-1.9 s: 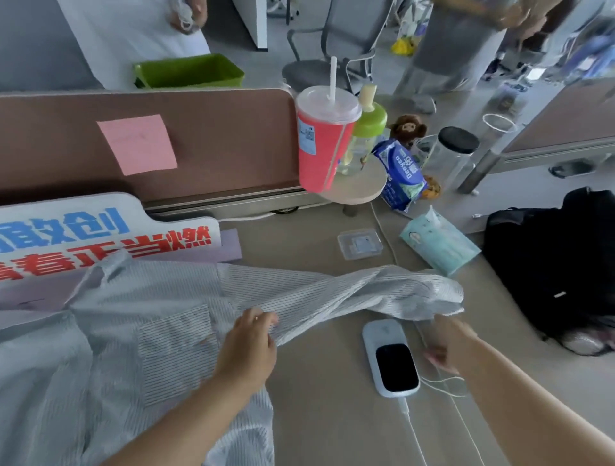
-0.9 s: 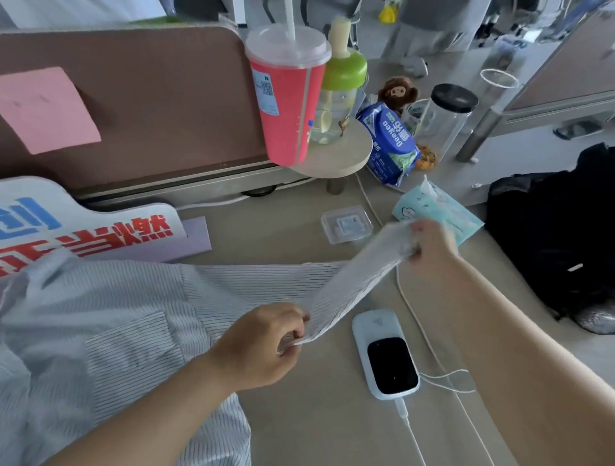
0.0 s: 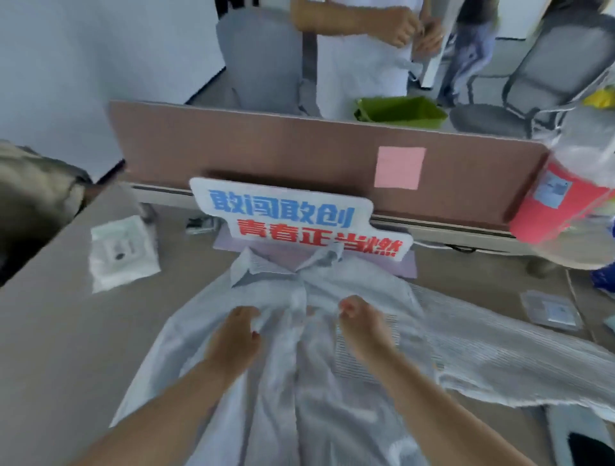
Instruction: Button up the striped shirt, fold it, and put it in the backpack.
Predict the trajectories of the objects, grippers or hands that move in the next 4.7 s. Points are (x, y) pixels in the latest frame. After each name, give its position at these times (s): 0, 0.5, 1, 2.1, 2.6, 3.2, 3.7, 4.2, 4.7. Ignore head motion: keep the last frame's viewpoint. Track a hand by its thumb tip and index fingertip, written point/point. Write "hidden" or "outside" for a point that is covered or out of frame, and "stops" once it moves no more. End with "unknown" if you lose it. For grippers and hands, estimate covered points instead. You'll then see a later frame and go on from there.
striped long-sleeved shirt: (312, 370) (279, 363) (231, 369) (202, 377) (267, 372) (255, 395) (255, 458) outside outside
left hand: (249, 332)/(257, 310) (136, 413)/(118, 425) outside/(21, 430) (149, 301)/(161, 289) (243, 314)/(241, 285) (167, 367)/(158, 332) outside outside outside
right hand: (349, 315)/(337, 310) (195, 332)/(207, 309) (192, 325)/(210, 297) (236, 315)/(257, 292) (315, 331)/(339, 309) (353, 379)/(377, 358) outside outside outside/(286, 458)

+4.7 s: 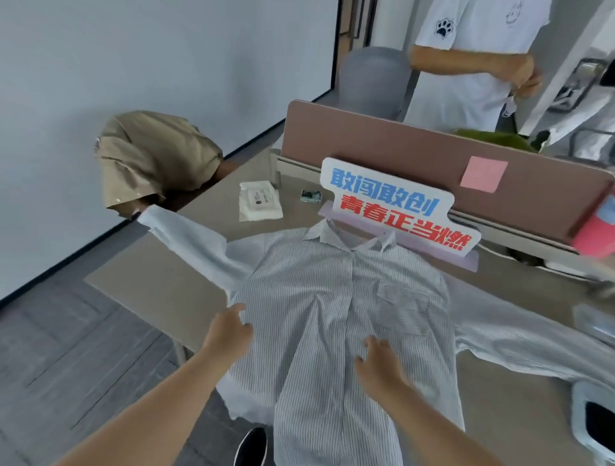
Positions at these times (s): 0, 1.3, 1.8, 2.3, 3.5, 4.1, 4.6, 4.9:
striped long-sleeved shirt: (336, 341) (298, 241) (277, 232) (286, 231) (352, 295) (402, 290) (384, 279) (386, 269)
left hand: (242, 324)/(242, 301) (167, 219)/(157, 215) (147, 201)/(150, 207) (152, 161)/(146, 155) (387, 279)/(380, 280) (527, 365)/(528, 348) (516, 298)/(519, 300) (406, 220)/(387, 207)
right hand: (358, 354)/(364, 337) (220, 228)/(231, 216) (191, 233)/(204, 224) (219, 211)/(216, 214) (437, 303)/(435, 305) outside outside (432, 237)/(433, 219)

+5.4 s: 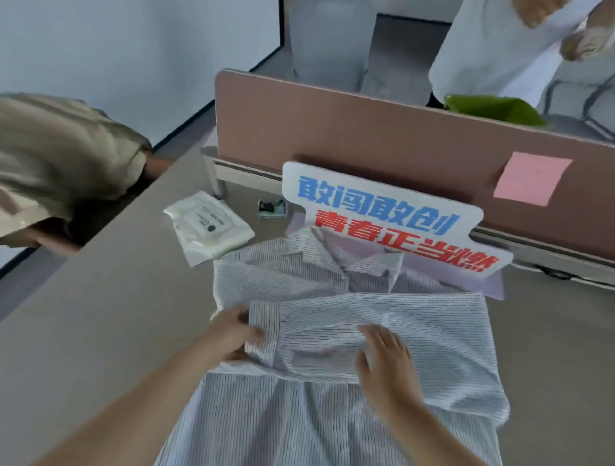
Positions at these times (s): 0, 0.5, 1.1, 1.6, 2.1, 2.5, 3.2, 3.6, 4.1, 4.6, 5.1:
striped long-sleeved shirt: (341, 375) (329, 376) (326, 431) outside outside (360, 411) (331, 340) (323, 331) (332, 334) (354, 353) (412, 416)
left hand: (264, 338)/(263, 320) (229, 312)/(218, 295) (226, 367)/(188, 357) outside outside (166, 330)/(175, 326) (271, 314)/(277, 282) (279, 232)/(274, 210) (317, 264)/(325, 238) (341, 286)/(325, 277) (360, 363)/(335, 326)
right hand: (358, 344)/(359, 315) (395, 358)/(405, 333) outside outside outside (567, 370)/(551, 374) (413, 349)/(405, 349) (392, 282)/(405, 254) (335, 410)/(328, 412) (424, 419)/(420, 403) (488, 465)/(481, 464)

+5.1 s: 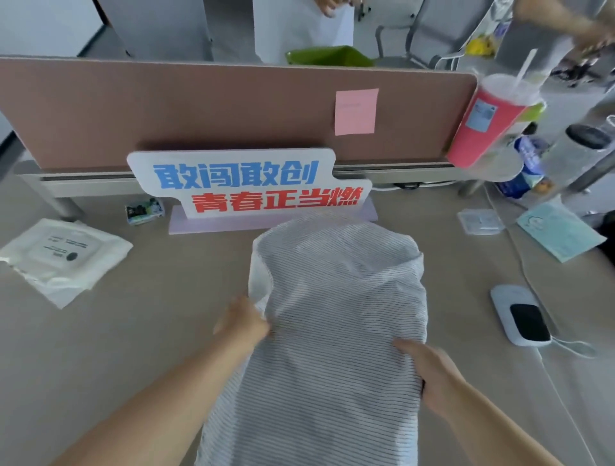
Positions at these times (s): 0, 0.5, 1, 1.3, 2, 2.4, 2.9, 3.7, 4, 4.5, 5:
striped long-sleeved shirt: (332, 341) (361, 271) (342, 258) (342, 387) (344, 375) (337, 374) (283, 381) (265, 391) (267, 390) (265, 373) (288, 321)
left hand: (278, 320)/(249, 299) (237, 216)/(260, 205) (227, 359)/(240, 317) (262, 436)/(246, 462) (255, 364)/(247, 342) (347, 403)/(332, 367) (232, 380)/(251, 380) (259, 408)/(257, 431) outside/(243, 424) (211, 461)/(212, 393) (249, 305)/(246, 289)
right hand: (390, 346)/(387, 348) (483, 212)/(464, 215) (479, 328)/(465, 327) (426, 373)/(418, 397) (413, 342)/(414, 363) (411, 368)/(407, 372) (248, 414)/(252, 422) (260, 309)/(260, 310) (328, 402)/(291, 386) (309, 373)/(315, 387) (322, 303)/(318, 322)

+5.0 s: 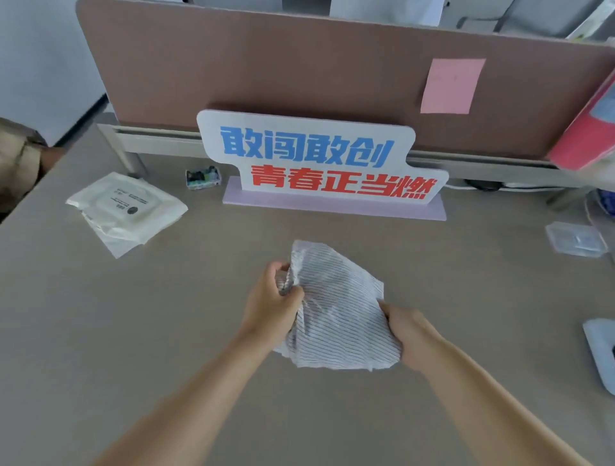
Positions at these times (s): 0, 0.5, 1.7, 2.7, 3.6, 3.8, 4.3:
striped long-sleeved shirt: (336, 312) (304, 350) hidden outside outside outside outside
left hand: (299, 286)/(298, 269) (304, 314)/(305, 306) unknown
right hand: (375, 300)/(367, 320) (322, 323)/(315, 312) unknown

